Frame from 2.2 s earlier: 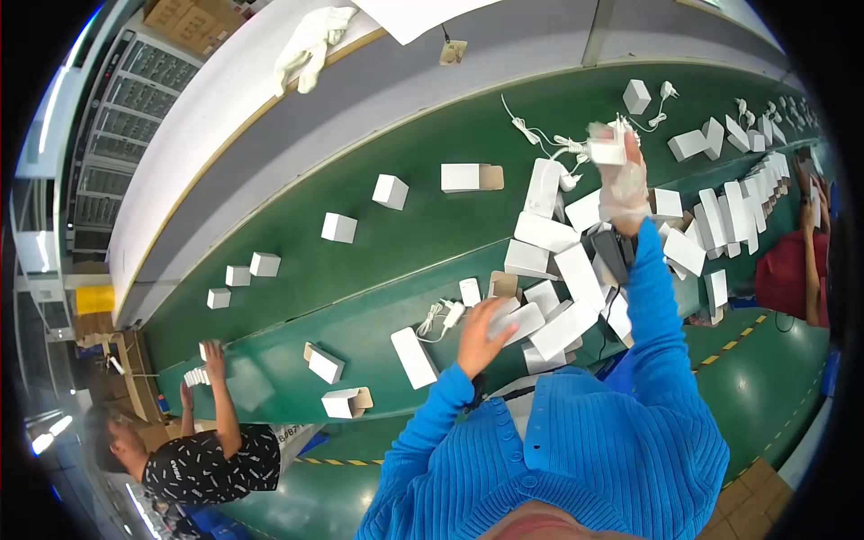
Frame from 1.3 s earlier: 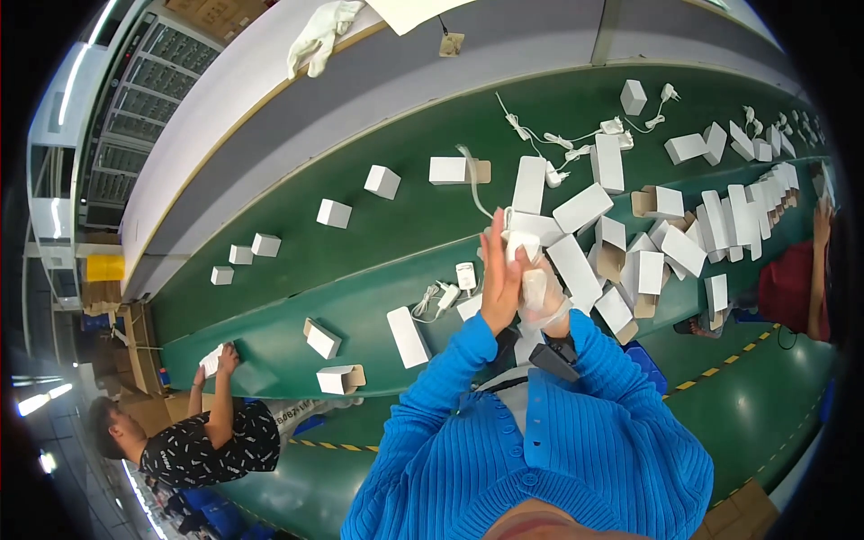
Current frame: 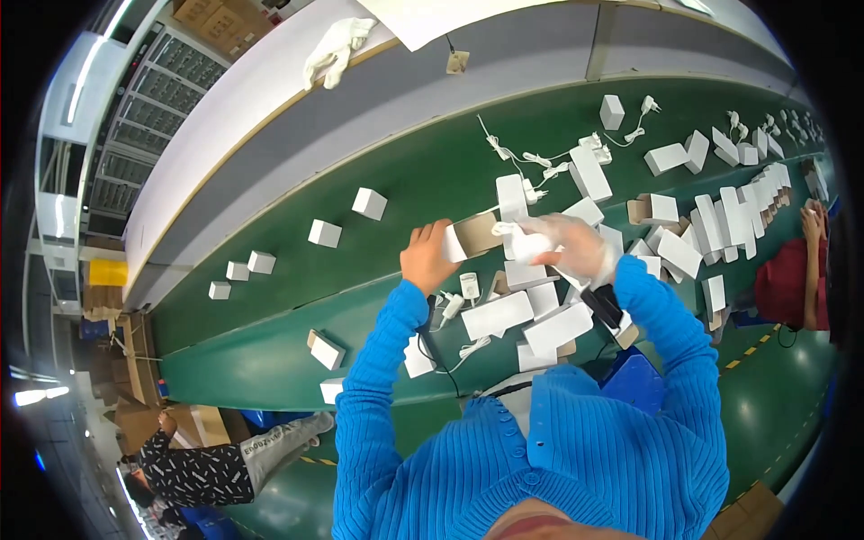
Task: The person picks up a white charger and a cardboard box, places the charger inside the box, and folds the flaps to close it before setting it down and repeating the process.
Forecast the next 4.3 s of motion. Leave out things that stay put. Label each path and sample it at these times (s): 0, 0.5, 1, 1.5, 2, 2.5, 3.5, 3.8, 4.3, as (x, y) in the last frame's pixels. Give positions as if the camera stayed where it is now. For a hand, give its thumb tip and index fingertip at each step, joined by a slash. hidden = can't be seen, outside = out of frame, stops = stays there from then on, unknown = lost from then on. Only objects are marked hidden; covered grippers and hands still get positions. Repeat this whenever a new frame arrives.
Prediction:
white charger with cable: (531, 246) (517, 275) (519, 277) (488, 277) (512, 274) hidden hidden hidden hidden
white cardboard box: (467, 239) (469, 248) (471, 262) (469, 279) (510, 292) (516, 304) (509, 322) (499, 308) (495, 322)
left hand: (459, 259)/(455, 226) (450, 266)/(453, 231) (457, 276)/(457, 241) (485, 296)/(466, 254) (509, 303)/(474, 254) (500, 297)/(509, 276) (499, 308)/(492, 281) (511, 327)/(491, 287) (494, 325)/(484, 295)
right hand: (535, 259)/(521, 224) (525, 293)/(501, 259) (525, 295)/(507, 262) (505, 271)/(490, 265) (496, 305)/(513, 243) (507, 313)/(520, 257) (501, 315)/(505, 277) (510, 302)/(513, 290) (508, 297)/(482, 270)

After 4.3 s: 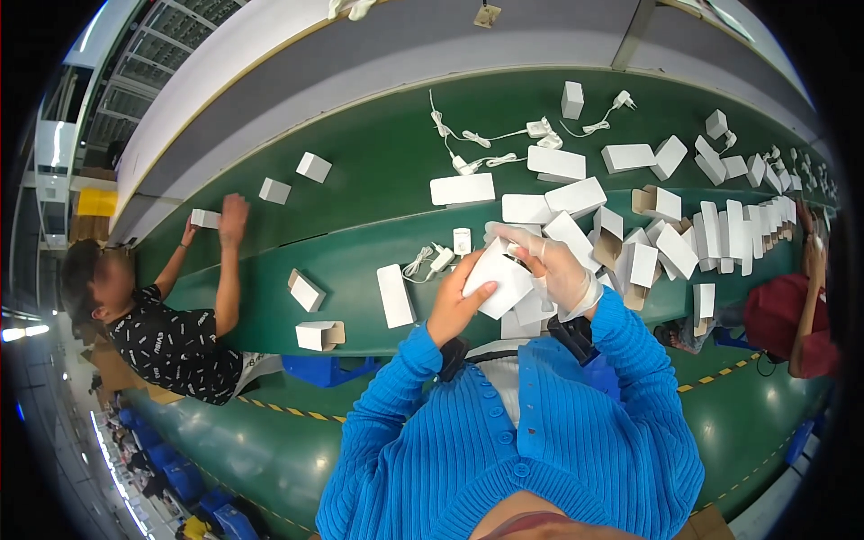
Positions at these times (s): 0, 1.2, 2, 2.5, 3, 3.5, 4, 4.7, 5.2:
white cardboard box: (499, 279) (485, 289) (476, 279) (346, 182) (289, 199) stops
white charger with cable: (463, 165) (463, 165) (463, 165) (463, 165) (409, 140) (510, 173) (480, 205) (481, 192) (524, 191)
white cardboard box: (462, 189) (462, 189) (462, 189) (462, 189) (462, 189) (462, 189) (462, 189) (462, 189) (357, 189)
left hand: (495, 284)/(488, 253) (491, 285)/(475, 236) (487, 283)/(477, 249) (363, 200)/(346, 195) (384, 198)/(363, 168) (498, 235)/(487, 216) (453, 222)/(483, 226) (425, 220)/(418, 218) (398, 196)/(352, 215)
right hand: (515, 257)/(494, 226) (511, 261)/(490, 227) (490, 294)/(482, 233) (468, 184)/(480, 176) (434, 178)/(444, 167) (512, 200)/(506, 197) (515, 230)/(495, 213) (504, 232)/(499, 214) (551, 237)/(538, 223)

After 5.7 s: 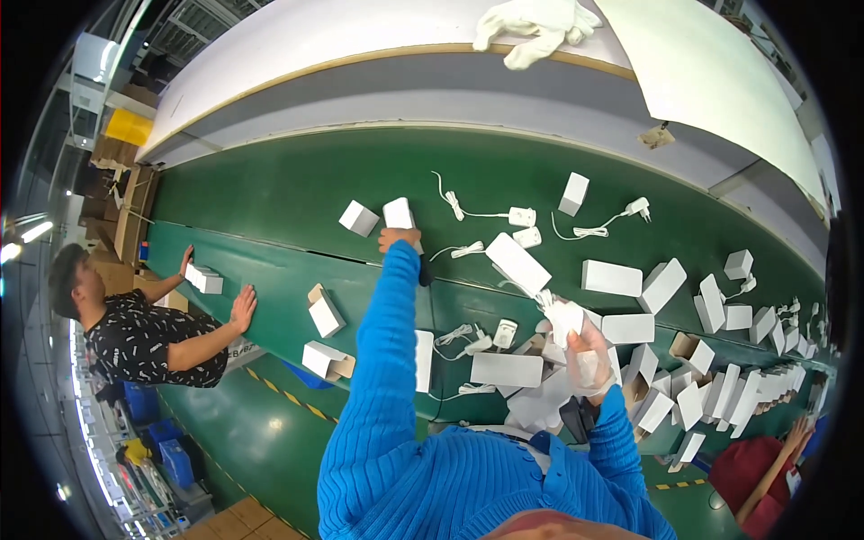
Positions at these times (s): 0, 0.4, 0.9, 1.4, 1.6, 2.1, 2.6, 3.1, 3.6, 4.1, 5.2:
white charger with cable: (564, 320) (550, 332) (542, 368) (532, 378) hidden hidden hidden hidden hidden hidden hidden
white cardboard box: (398, 216) (475, 294) (514, 370) (521, 381) (515, 373) (525, 382) (541, 412) (571, 394) (588, 393) (540, 411) (494, 414)
left hand: (423, 232)/(387, 225) (468, 308)/(477, 249) (505, 369)/(511, 308) (510, 371)/(517, 308) (513, 371)/(519, 311) (518, 371)/(526, 311) (515, 336)/(517, 315) (520, 341)/(522, 320) (521, 352)/(526, 323) (524, 369)/(527, 313) (504, 369)/(502, 332)
right hand: (577, 331)/(562, 304) (562, 328)/(539, 288) (536, 360)/(528, 340) (545, 350)/(533, 334) (528, 349)/(510, 341) (536, 349)/(517, 331) (515, 359)/(557, 311) (523, 348)/(543, 321) (521, 350)/(547, 317) (551, 345)/(550, 321) (534, 381)/(534, 333)

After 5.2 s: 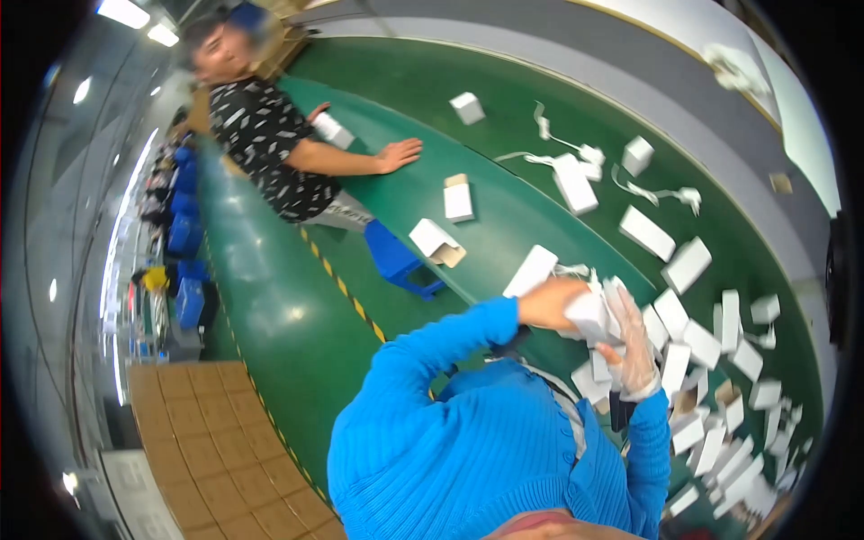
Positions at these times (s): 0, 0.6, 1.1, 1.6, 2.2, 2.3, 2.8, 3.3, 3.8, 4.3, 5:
white cardboard box: (590, 313) (486, 132) (498, 101) (498, 101) (498, 101) (498, 101) (498, 101) (498, 101) (498, 101) hidden hidden
white charger with cable: (690, 197) (690, 197) (690, 197) (674, 204) (733, 204) (744, 215) (643, 276) (606, 280) (558, 257) (598, 261) (610, 200)
pair of white chargers: (590, 162) (590, 162) (587, 169) (561, 179) (560, 111) (556, 112) (597, 289) (595, 270) stops
white cardboard box: (574, 185) (574, 185) (574, 185) (574, 185) (574, 185) (574, 185) (574, 185) (574, 185) (574, 185) (521, 157) (537, 161)
left hand: (574, 325)/(587, 288) (493, 145)/(473, 133) (585, 200)/(597, 166) (544, 198)/(575, 181) (559, 137)/(556, 101) (570, 147)/(560, 103) (595, 303)/(601, 262) (577, 220)/(603, 253) (578, 212)/(612, 241) (535, 149)/(498, 159) (527, 185)/(550, 147)
right hand: (606, 340)/(623, 293) (638, 378)/(639, 371) (693, 290)/(701, 282) (654, 203)/(670, 205) (727, 209)/(722, 206) (751, 225)/(746, 213) (648, 294)/(648, 285) (605, 298)/(610, 279) (549, 272)/(577, 252) (598, 281)/(615, 269) (629, 244)/(616, 227)

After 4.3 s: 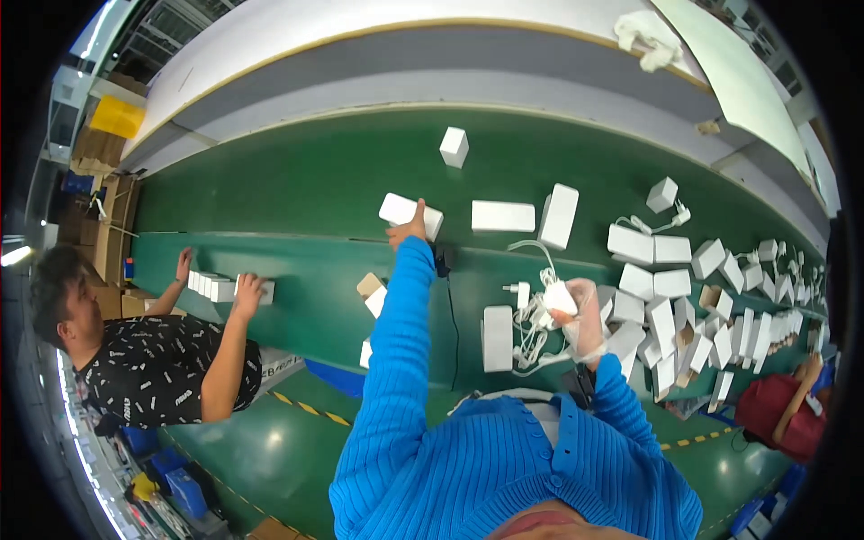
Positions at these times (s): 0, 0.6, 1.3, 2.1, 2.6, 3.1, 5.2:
white charger with cable: (558, 300) (587, 291) (580, 314) (574, 334) hidden hidden hidden
white cardboard box: (410, 215) (450, 230) (545, 343) (568, 347) (560, 355) (560, 343) (549, 357)
left hand: (422, 203)/(389, 226) (451, 257)/(453, 207) (535, 365)/(550, 310) (553, 330)/(554, 304) (548, 344)/(554, 334) (536, 339)/(545, 314) (551, 356)/(544, 300)
right hand: (554, 304)/(561, 284) (595, 294)/(568, 275) (557, 351)/(551, 338) (549, 346)/(583, 302) (540, 354)/(561, 320) (535, 345)/(561, 307) (564, 329)/(552, 297)

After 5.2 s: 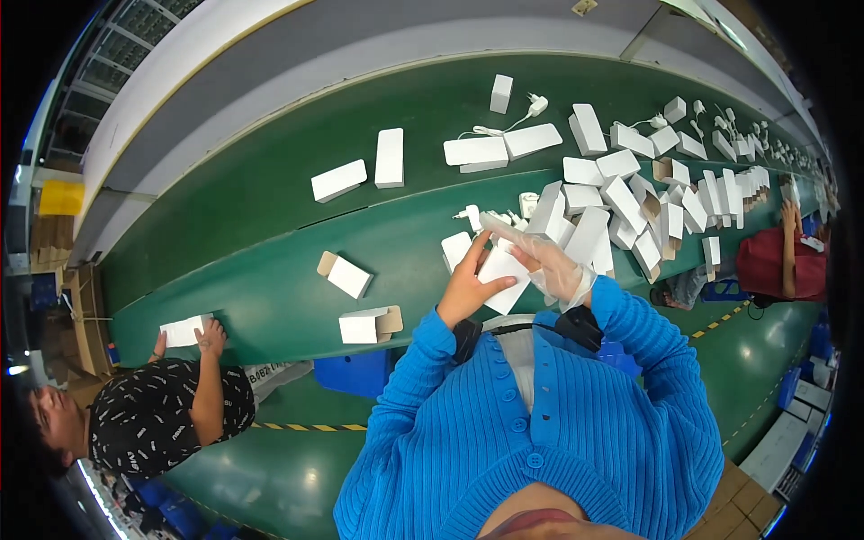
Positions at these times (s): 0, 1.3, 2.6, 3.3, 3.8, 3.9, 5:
white cardboard box: (504, 277) (498, 286) (394, 108) (341, 143) stops
white charger with cable: (537, 104) (537, 104) (517, 101) (570, 242) (475, 276) (465, 268) (376, 184)
white cardboard box: (389, 158) (389, 158) (389, 158) (389, 158) (389, 158) (389, 158) (338, 210)
left hand: (515, 282)/(489, 230) (501, 282)/(484, 239) (399, 129)/(383, 117) (469, 219)/(485, 221) (463, 233)/(477, 224) (455, 226)/(467, 215) (361, 235)/(346, 192)
right hand: (514, 248)/(491, 221) (510, 272)/(485, 234) (515, 127)/(514, 120) (564, 251)/(554, 202) (483, 275)/(485, 232) (478, 273)/(478, 233) (441, 193)/(409, 195)

